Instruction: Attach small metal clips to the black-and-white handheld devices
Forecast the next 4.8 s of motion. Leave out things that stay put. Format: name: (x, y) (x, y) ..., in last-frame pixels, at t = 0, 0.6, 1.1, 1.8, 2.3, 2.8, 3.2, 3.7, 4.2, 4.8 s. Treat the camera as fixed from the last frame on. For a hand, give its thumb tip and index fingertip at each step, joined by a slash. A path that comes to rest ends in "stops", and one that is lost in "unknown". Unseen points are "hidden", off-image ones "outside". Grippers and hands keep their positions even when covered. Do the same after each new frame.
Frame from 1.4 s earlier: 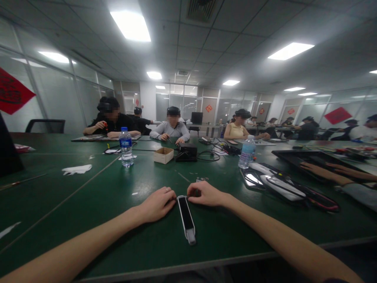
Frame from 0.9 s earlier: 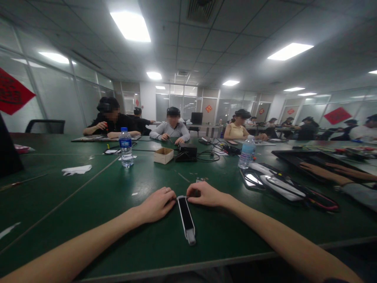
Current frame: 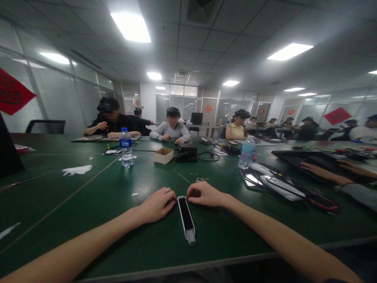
right hand: (189, 201)/(188, 198) (191, 194)/(190, 192) (210, 177)/(206, 176) (212, 178)/(210, 179) (206, 181)/(203, 181) (208, 180)/(204, 180) (208, 180)/(208, 181) (209, 180)/(210, 181) (196, 191)/(195, 191) (193, 200)/(191, 197)

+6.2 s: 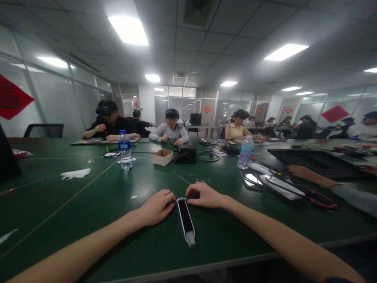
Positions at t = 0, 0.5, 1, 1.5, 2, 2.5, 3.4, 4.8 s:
black-and-white handheld device: (186, 222) (186, 222) (186, 222) (186, 222) (186, 222) (186, 222) (189, 212) (189, 212)
right hand: (188, 203)/(186, 199) (188, 202)/(187, 200) (188, 203)/(186, 199) (188, 202)/(187, 200) (188, 202)/(186, 200) (187, 202)/(184, 201) (206, 178)/(203, 177) (203, 186)/(202, 186)

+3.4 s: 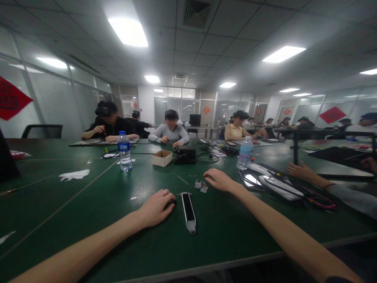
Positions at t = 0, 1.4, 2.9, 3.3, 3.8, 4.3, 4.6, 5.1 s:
right hand: (206, 179)/(203, 178) (203, 186)/(202, 187) (182, 203)/(182, 204) (183, 202)/(181, 200) (181, 205)/(179, 200) (180, 203)/(181, 198) stops

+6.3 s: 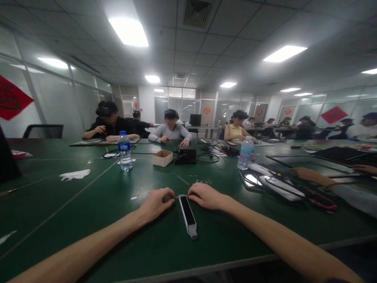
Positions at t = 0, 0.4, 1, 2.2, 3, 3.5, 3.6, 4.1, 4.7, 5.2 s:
right hand: (189, 197)/(189, 198) (189, 198)/(188, 199) (192, 190)/(191, 190) (206, 184)/(204, 183) (207, 186)/(206, 187) (207, 186)/(206, 187) (207, 186)/(206, 187) (203, 184)/(202, 184) stops

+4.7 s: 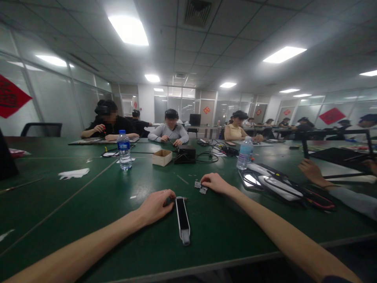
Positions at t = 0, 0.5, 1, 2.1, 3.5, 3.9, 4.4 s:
left hand: (172, 204)/(175, 200) (173, 204)/(176, 200) (173, 204)/(175, 200) (175, 199)/(175, 195) (180, 202)/(178, 202) stops
right hand: (202, 184)/(200, 184) (203, 184)/(200, 185) (205, 185)/(203, 185) (195, 183)/(194, 185) (179, 203)/(181, 203) (180, 203)/(182, 202) (181, 200)/(180, 199)

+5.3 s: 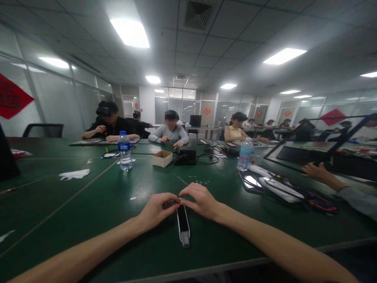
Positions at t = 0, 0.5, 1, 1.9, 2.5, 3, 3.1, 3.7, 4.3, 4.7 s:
left hand: (178, 206)/(180, 204) (172, 202)/(172, 202) (169, 201)/(172, 200) (173, 206)/(176, 197) (168, 207)/(169, 207) (169, 202)/(168, 203) (170, 202)/(169, 203) (172, 204)/(171, 203) stops
right hand: (180, 203)/(180, 198) (189, 198)/(189, 197) (188, 204)/(187, 202) stops

